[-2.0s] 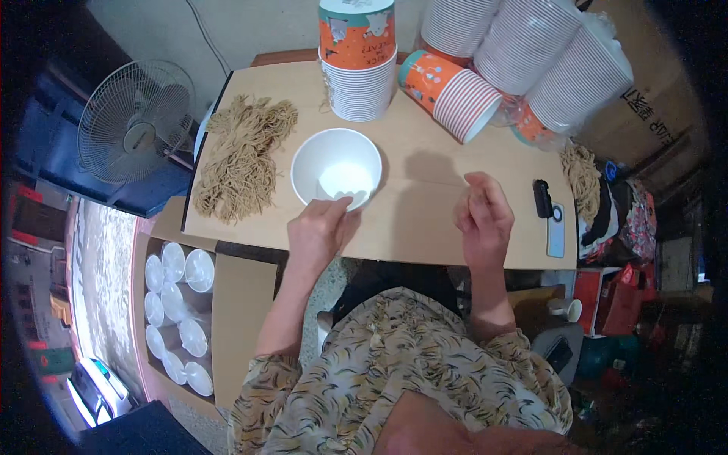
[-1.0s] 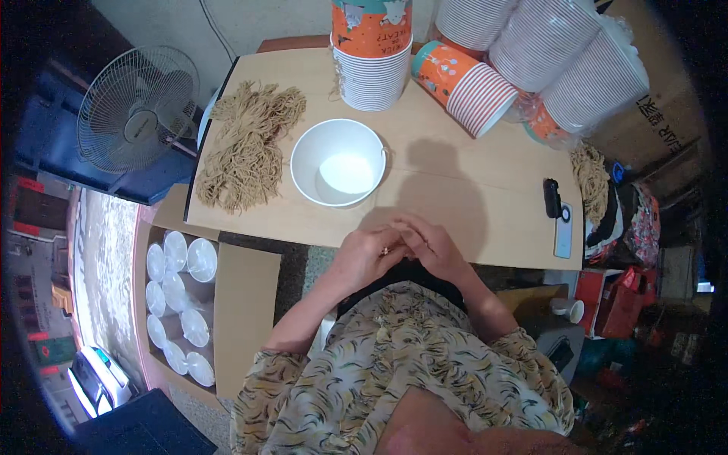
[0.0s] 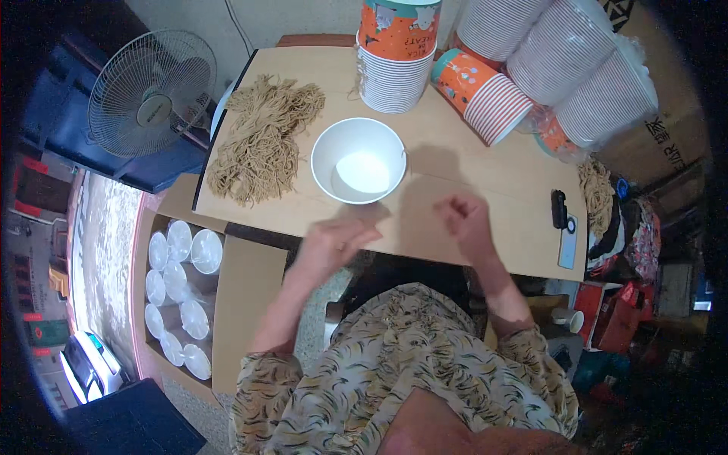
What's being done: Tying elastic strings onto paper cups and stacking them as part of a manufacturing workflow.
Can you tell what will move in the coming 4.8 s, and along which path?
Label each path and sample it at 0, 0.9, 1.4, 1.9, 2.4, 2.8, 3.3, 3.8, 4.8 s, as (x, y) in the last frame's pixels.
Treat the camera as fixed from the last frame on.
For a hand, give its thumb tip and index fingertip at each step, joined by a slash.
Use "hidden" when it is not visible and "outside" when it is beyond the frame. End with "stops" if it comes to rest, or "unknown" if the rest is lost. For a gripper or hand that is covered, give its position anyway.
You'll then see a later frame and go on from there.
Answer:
orange paper cup with white inside: (358, 160) (352, 166) (372, 195) (376, 196) (376, 196) (374, 196) (373, 196) (366, 189) (350, 172)
tan elastic string: (407, 162) (353, 172) (386, 184) (391, 185) (390, 185) (389, 184) (387, 184) (378, 175) (364, 165)
left hand: (371, 234)/(375, 226) (339, 213)/(343, 204) (353, 252)/(362, 239) (356, 251)/(364, 240) (357, 249)/(364, 239) (356, 250)/(367, 237) (350, 254)/(369, 239) (354, 247)/(369, 235) (355, 216)/(362, 208)
right hand: (438, 204)/(437, 210) (366, 164)/(373, 166) (384, 223)/(388, 226) (383, 227)/(390, 229) (383, 228)/(390, 229) (382, 231)/(389, 231) (382, 232)/(388, 231) (380, 227)/(386, 228) (382, 217)/(382, 212)

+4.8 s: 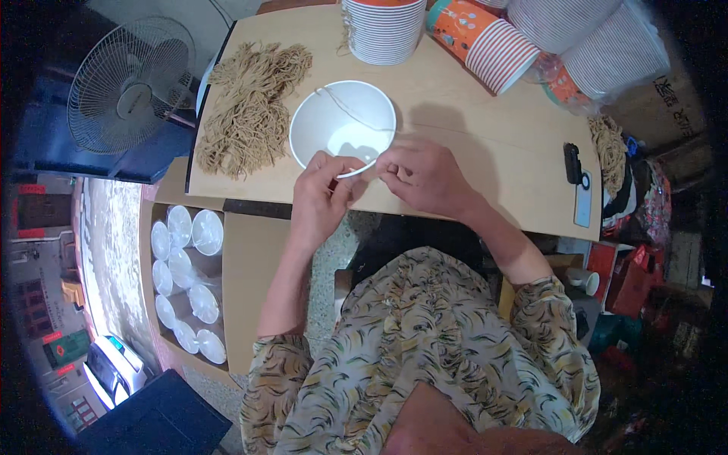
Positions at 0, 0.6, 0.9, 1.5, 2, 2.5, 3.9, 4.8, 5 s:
orange paper cup with white inside: (342, 127) (347, 122) (345, 123) (348, 125) (359, 120) (397, 167) (418, 160) stops
tan elastic string: (358, 118) (369, 104) (372, 106) (376, 109) (392, 105) (367, 147) (392, 140) (386, 145) (386, 144)
left hand: (353, 176)/(361, 166) (365, 171)/(372, 162) (369, 174)/(374, 162) (368, 176)/(376, 163) (354, 171)/(357, 164) (353, 144)/(365, 138) (384, 146)/(387, 150) (378, 153)/(378, 147) (380, 153)/(376, 143)
right hand: (383, 174)/(383, 169) (377, 167)/(386, 165) (388, 167)/(395, 165) (386, 171)/(389, 167) (413, 187)/(415, 180) (385, 147)/(394, 138) (404, 129)/(406, 130) (387, 132)/(387, 137) (385, 133)/(386, 141)

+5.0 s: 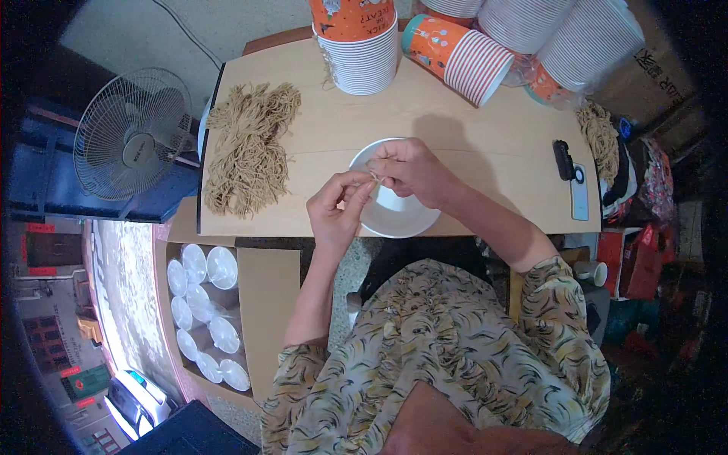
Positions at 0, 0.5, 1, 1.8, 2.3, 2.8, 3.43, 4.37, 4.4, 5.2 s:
tan elastic string: (374, 176) (368, 176) (368, 178) (372, 190) (374, 190) (377, 191) (377, 188) stops
left hand: (370, 186)/(366, 176) (368, 187)/(363, 180) (365, 189)/(362, 186) (366, 194)/(369, 188) stops
right hand: (372, 166)/(374, 173) (370, 174)/(379, 180) (371, 178)/(378, 185) (379, 195)/(378, 190) (383, 193)/(386, 194) (382, 191)/(383, 189) (381, 182)/(384, 182) (383, 195)/(381, 190) (383, 194)/(382, 190) (384, 189)/(384, 187)

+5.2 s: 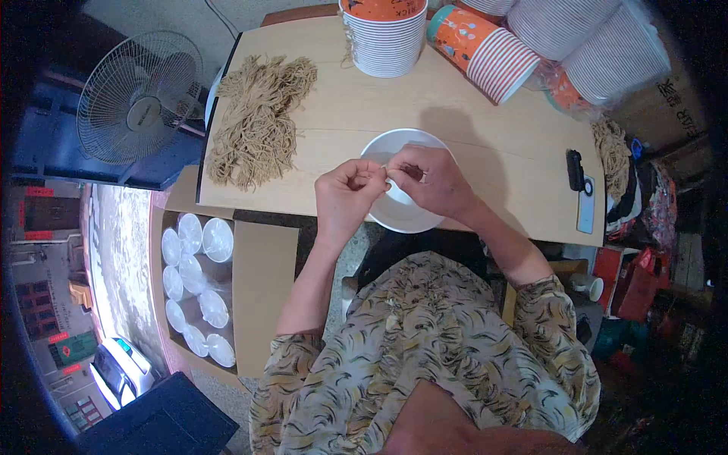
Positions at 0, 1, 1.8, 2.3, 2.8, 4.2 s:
tan elastic string: (386, 169) (401, 170) (387, 174) (388, 177) (389, 177) (390, 171)
right hand: (395, 174)/(396, 172) (408, 155)/(410, 164) (395, 177)/(395, 174) (393, 170)/(389, 171) (394, 169)/(394, 174) (399, 170)/(400, 174)

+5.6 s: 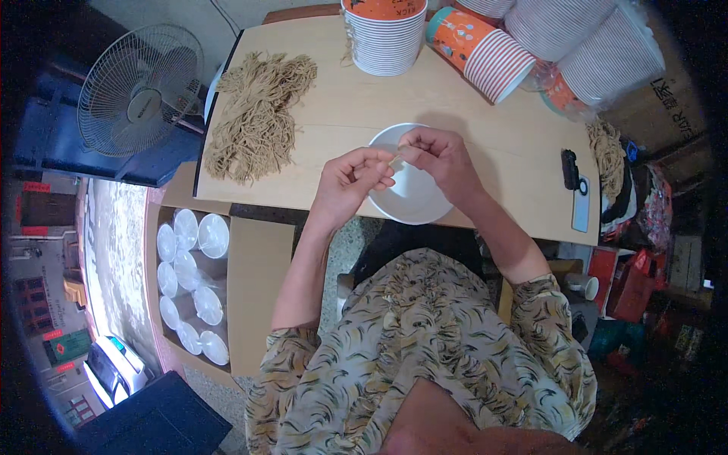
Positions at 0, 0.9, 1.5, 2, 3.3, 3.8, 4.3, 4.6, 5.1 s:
orange paper cup with white inside: (411, 177) (411, 177) (424, 149) (447, 149) outside outside outside stops
tan elastic string: (394, 159) (393, 151) (427, 143) (446, 137) hidden hidden hidden hidden hidden
orange paper cup with white inside: hidden hidden hidden hidden hidden hidden hidden (517, 82) (531, 94)
left hand: (384, 164)/(390, 158) (379, 156)/(381, 152) (379, 174)/(380, 169) (413, 190)/(418, 178) outside (317, 14)/(325, 12) (462, 66)/(461, 60) (511, 73)/(513, 58) (521, 90)/(522, 68)
right hand: (403, 151)/(403, 154) (406, 150)/(410, 150) (480, 122)/(469, 124) (501, 88)/(493, 98) outside outside (545, 43)/(548, 46) (524, 67)/(516, 68) (533, 98)/(529, 102)

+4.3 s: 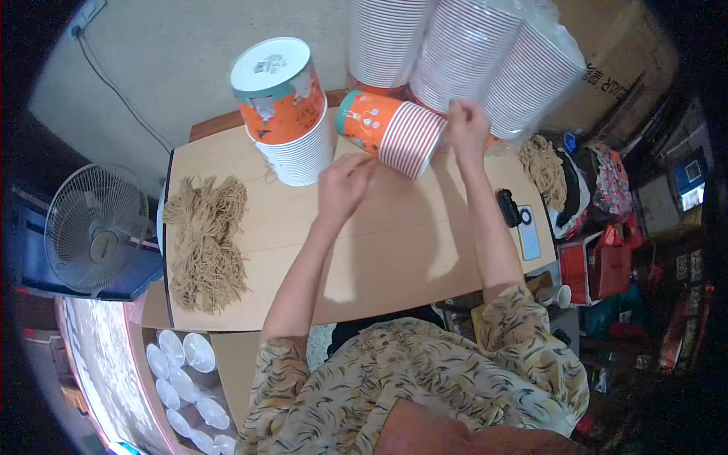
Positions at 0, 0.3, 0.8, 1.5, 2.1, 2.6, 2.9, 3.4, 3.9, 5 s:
orange paper cup with white inside: hidden (433, 151) (451, 154) (341, 236) stops
tan elastic string: hidden hidden hidden hidden (280, 284) (338, 317) (321, 322) (335, 332) (378, 327) (370, 317)
left hand: (373, 164)/(371, 157) (425, 147)/(423, 130) (438, 159)/(434, 138) (231, 255)/(229, 259) (301, 310)/(303, 309) (356, 334)/(354, 333) (358, 334)/(356, 331) (358, 337)/(358, 333) (396, 344)/(394, 339) (351, 304)/(356, 309)
right hand: (452, 102)/(456, 102) (437, 132)/(429, 135) (454, 157)/(451, 162) (367, 273)/(363, 267) (315, 304)/(311, 310) (315, 287)/(309, 293) (322, 303)/(320, 294) (329, 316)/(329, 322) (319, 297)/(314, 302) (367, 303)/(367, 302)

